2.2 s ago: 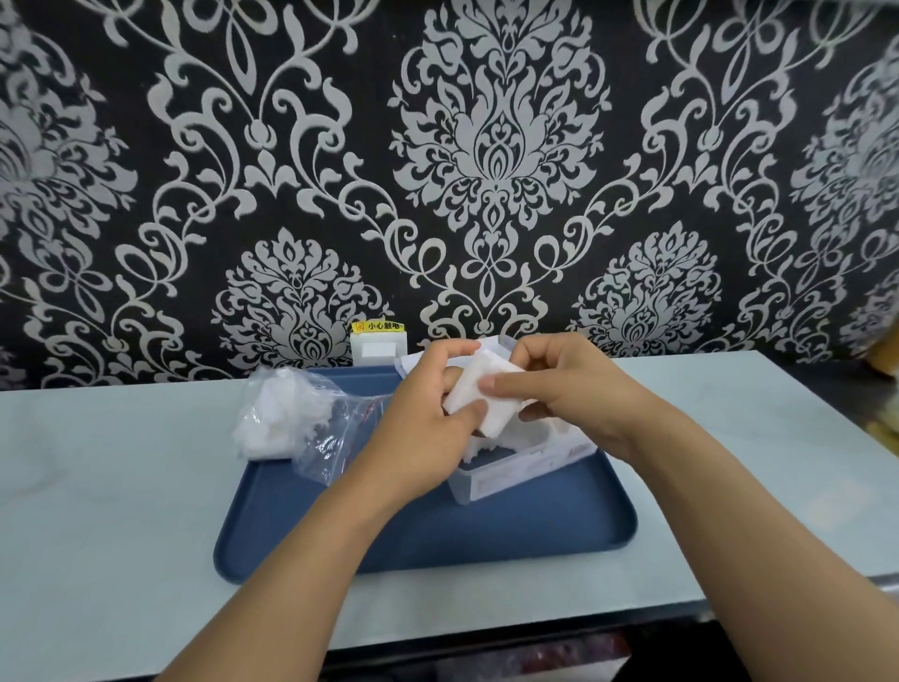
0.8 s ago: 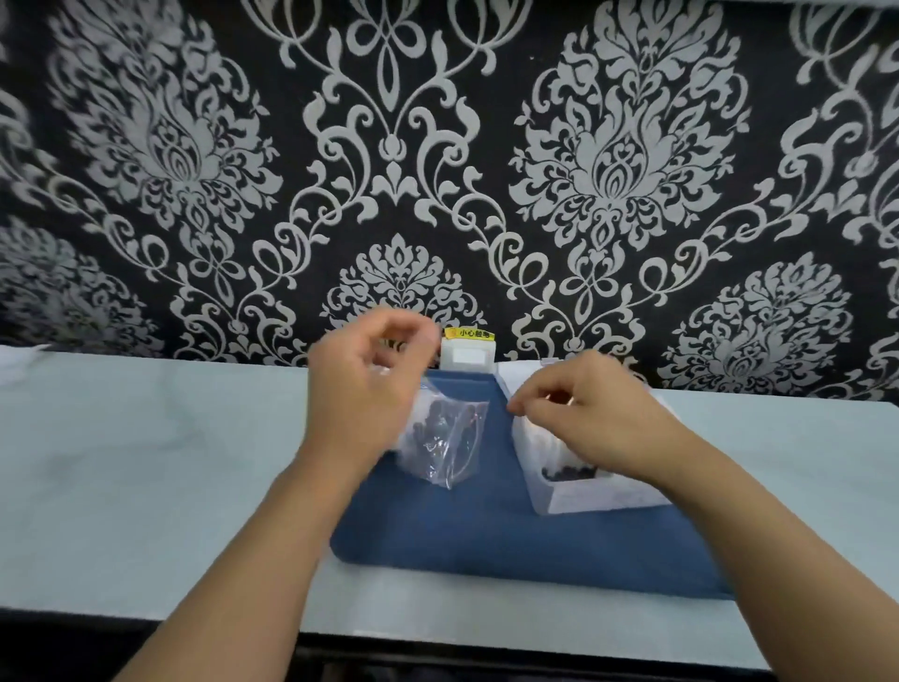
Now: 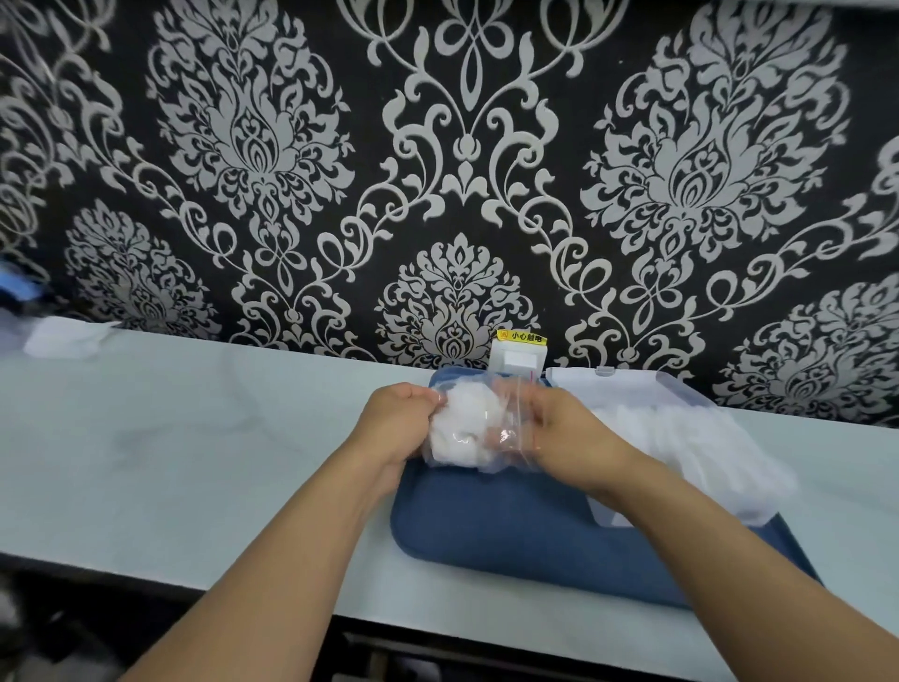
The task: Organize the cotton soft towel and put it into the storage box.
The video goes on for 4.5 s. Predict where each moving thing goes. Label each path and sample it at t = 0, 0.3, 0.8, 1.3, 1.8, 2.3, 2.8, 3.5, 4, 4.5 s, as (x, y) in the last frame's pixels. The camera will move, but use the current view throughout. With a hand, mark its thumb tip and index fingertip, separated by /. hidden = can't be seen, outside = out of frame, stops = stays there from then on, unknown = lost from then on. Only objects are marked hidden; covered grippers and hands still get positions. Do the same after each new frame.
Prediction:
clear plastic zip bag: (480, 422) (491, 432) (485, 417) (584, 409) stops
thick bunch of white cotton towels: (475, 413) (495, 426) (542, 403) (641, 376) (633, 391) (639, 391) (635, 439) (649, 422) (679, 436) (668, 439)
small bunch of white cotton towels: (452, 442) (471, 457) (459, 430) (557, 425) stops
left hand: (437, 398)/(444, 405) (451, 396)/(464, 408) (410, 392)/(422, 399) (539, 331)/(515, 309) (656, 390)/(635, 369) (648, 440)/(642, 374) (621, 391)/(642, 396) (612, 383)/(630, 366) (651, 429)/(703, 403) (689, 444)/(682, 422)
right hand: (489, 438)/(477, 411) (482, 434)/(483, 418) (538, 398)/(534, 386) (643, 379)/(616, 362) (652, 396)/(666, 352) (648, 413)/(674, 376) (646, 453)/(658, 423) (664, 472)/(670, 439) (686, 465)/(688, 370) (654, 456)/(663, 365)

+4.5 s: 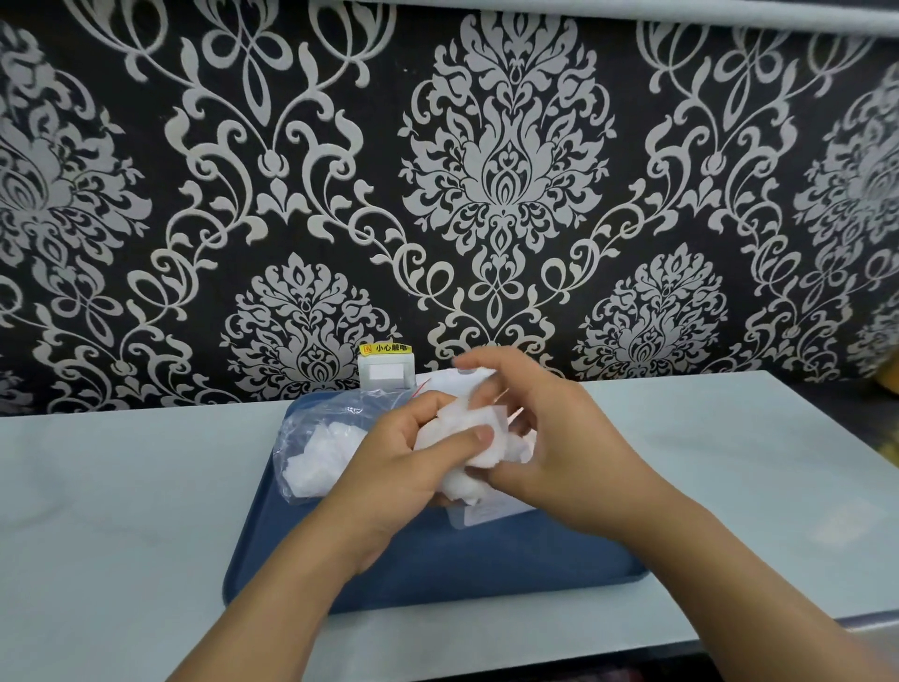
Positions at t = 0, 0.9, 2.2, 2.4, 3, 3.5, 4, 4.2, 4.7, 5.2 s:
thick bunch of white cotton towels: (471, 439) (449, 395) (471, 403) (474, 396) (456, 418) (478, 414) (460, 405) (459, 405) (393, 376) (445, 403)
left hand: (496, 438)/(492, 416) (451, 397)/(471, 358) (454, 415)/(480, 369) (456, 421)/(479, 364) (445, 405)/(453, 380) (448, 405)/(466, 379) (450, 398)/(461, 378) (454, 395)/(465, 381) (388, 368)/(394, 348) (444, 391)/(453, 368)
right hand: (461, 458)/(455, 368) (464, 408)/(471, 347) (479, 391)/(481, 368) (467, 428)/(469, 376) (454, 463)/(470, 425) (490, 429)/(481, 374) (474, 403)/(453, 349) (478, 378)/(449, 357) (491, 416)/(496, 397) (499, 463)/(520, 433)

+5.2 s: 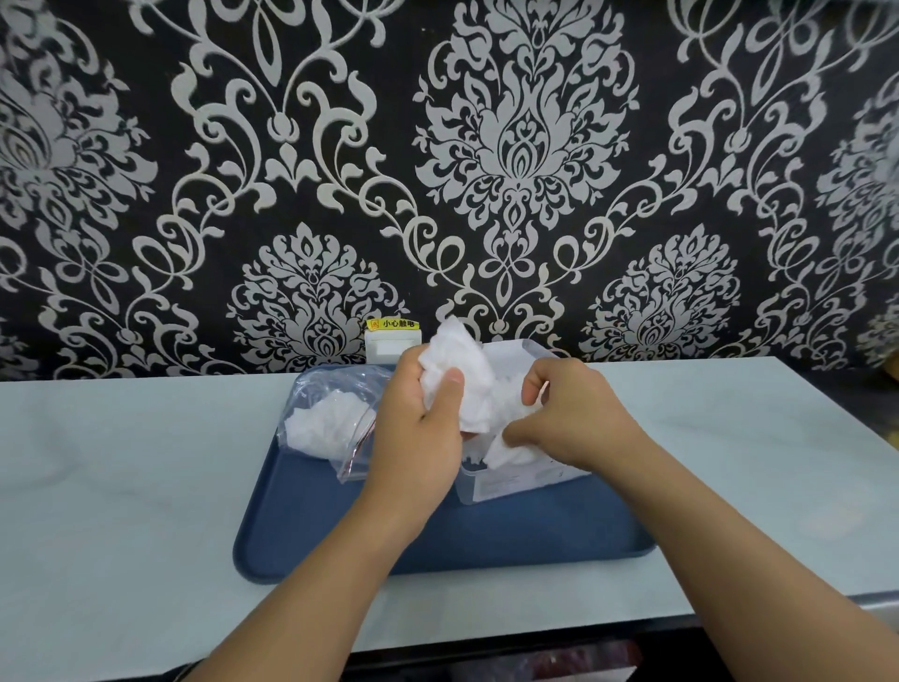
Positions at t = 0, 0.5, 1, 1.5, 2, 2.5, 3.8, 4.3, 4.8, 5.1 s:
thick bunch of white cotton towels: (458, 375) (478, 390) (443, 376) (460, 380) (459, 383) (477, 392) (493, 381) (486, 384) (472, 400) (476, 379)
left hand: (456, 364)/(467, 341) (473, 379)/(480, 354) (439, 371)/(446, 347) (454, 375)/(463, 348) (454, 378)/(461, 352) (473, 382)/(487, 360) (481, 382)/(496, 364) (460, 359)/(501, 357) (462, 356)/(495, 361) (460, 367)/(465, 356)
right hand: (508, 438)/(530, 409) (502, 423)/(511, 394) (517, 443)/(492, 464) (519, 449)/(491, 435) (504, 448)/(540, 466) (550, 387)/(519, 373) (519, 359)/(503, 340) (494, 371)/(509, 352) (477, 389)/(488, 381) (552, 317)/(546, 309)

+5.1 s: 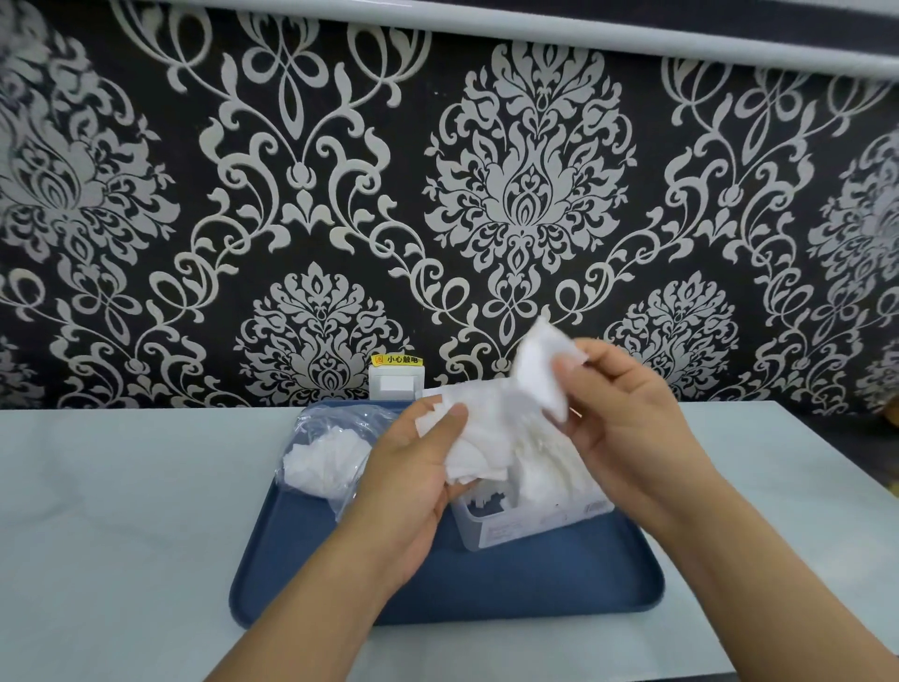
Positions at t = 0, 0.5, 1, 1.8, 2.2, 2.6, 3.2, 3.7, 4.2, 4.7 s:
thick bunch of white cotton towels: (480, 425) (496, 437) (497, 434) (484, 441) (485, 438) (476, 434) (488, 449) (467, 433) (488, 429) (496, 497)
left hand: (464, 411)/(469, 400) (468, 416)/(487, 409) (485, 426)/(491, 401) (455, 403)/(489, 392) (477, 396)/(496, 386) (456, 402)/(485, 385) (462, 409)/(496, 394) (432, 396)/(462, 377) (454, 408)/(487, 396) (493, 469)/(516, 465)
right hand: (556, 369)/(549, 359) (541, 389)/(531, 387) (525, 395)/(523, 402) (482, 436)/(472, 397) (502, 420)/(501, 398) (512, 419)/(505, 406) (486, 453)/(472, 392) (509, 436)/(504, 427) (520, 408)/(505, 399) (498, 476)/(486, 460)

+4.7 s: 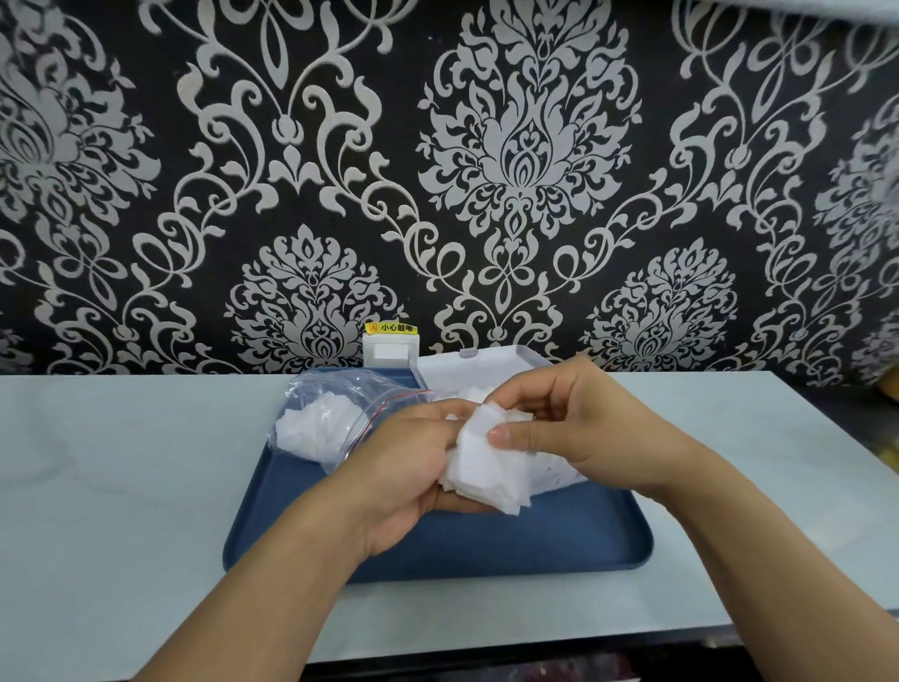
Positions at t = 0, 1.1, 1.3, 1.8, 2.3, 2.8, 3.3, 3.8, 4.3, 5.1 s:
thick bunch of white cotton towels: (489, 458) (468, 396) (469, 396) (462, 355) (492, 382) (492, 436) (490, 456) (490, 457) (489, 458) hidden
left hand: (486, 431)/(509, 428) (425, 364)/(461, 346) (437, 347)/(471, 339) (479, 362)/(439, 313) (479, 401)/(479, 330) (484, 461)/(471, 457) (507, 487)/(472, 498) (504, 487)/(483, 471) (348, 331)/(350, 346) (308, 384)/(306, 378)
right hand: (491, 437)/(479, 422) (483, 392)/(482, 374) (478, 388)/(468, 370) (457, 333)/(447, 337) (479, 368)/(466, 368) (467, 425)/(517, 416) (491, 450)/(518, 421) (485, 451)/(518, 477) (460, 407)/(439, 425) (327, 424)/(321, 401)

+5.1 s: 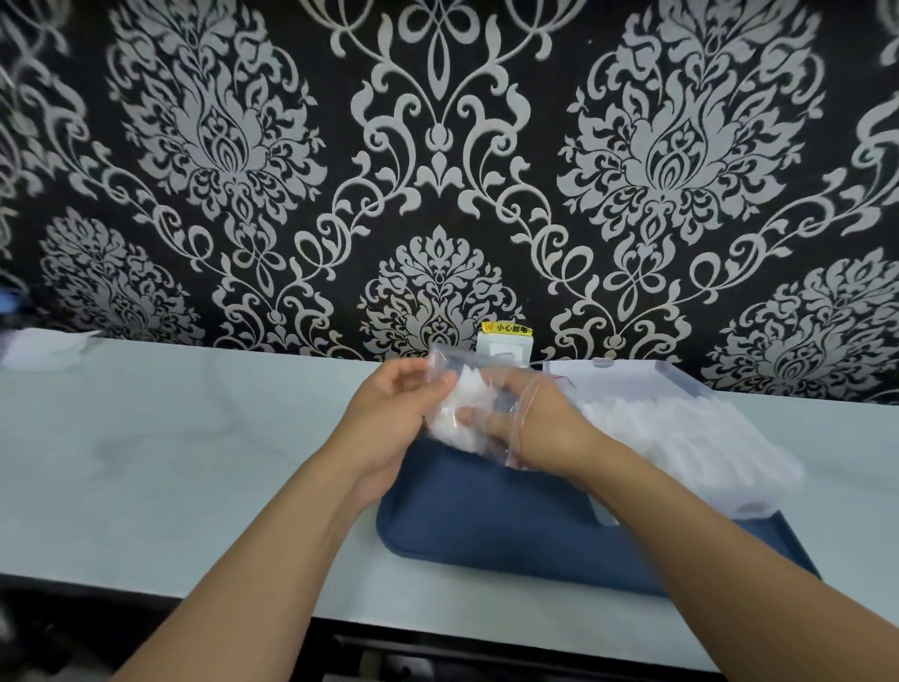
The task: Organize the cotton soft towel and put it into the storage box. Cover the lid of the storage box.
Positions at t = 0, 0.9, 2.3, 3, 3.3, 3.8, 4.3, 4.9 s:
clear plastic zip bag: (482, 408) (462, 385) (478, 423) stops
translucent storage box with hinged lid: (677, 450) (677, 450) (677, 450) (677, 450) (677, 450) (677, 450) (717, 457) (662, 449)
small bunch of white cotton towels: (462, 409) (524, 373) (621, 395) (622, 390) (647, 459) (625, 470) hidden hidden
left hand: (452, 375)/(446, 370) (397, 380)/(388, 385) (571, 363)/(606, 377) (602, 396)/(592, 350) (615, 424)/(600, 399) (612, 461)/(603, 467) (577, 453)/(578, 407) (624, 428)/(605, 383)
right hand: (465, 415)/(458, 393) (516, 372)/(513, 354) (606, 389)/(610, 388) (615, 379)/(608, 364) (626, 447)/(660, 445) (623, 435)/(639, 426) (570, 415)/(544, 384) (627, 413)/(634, 375)

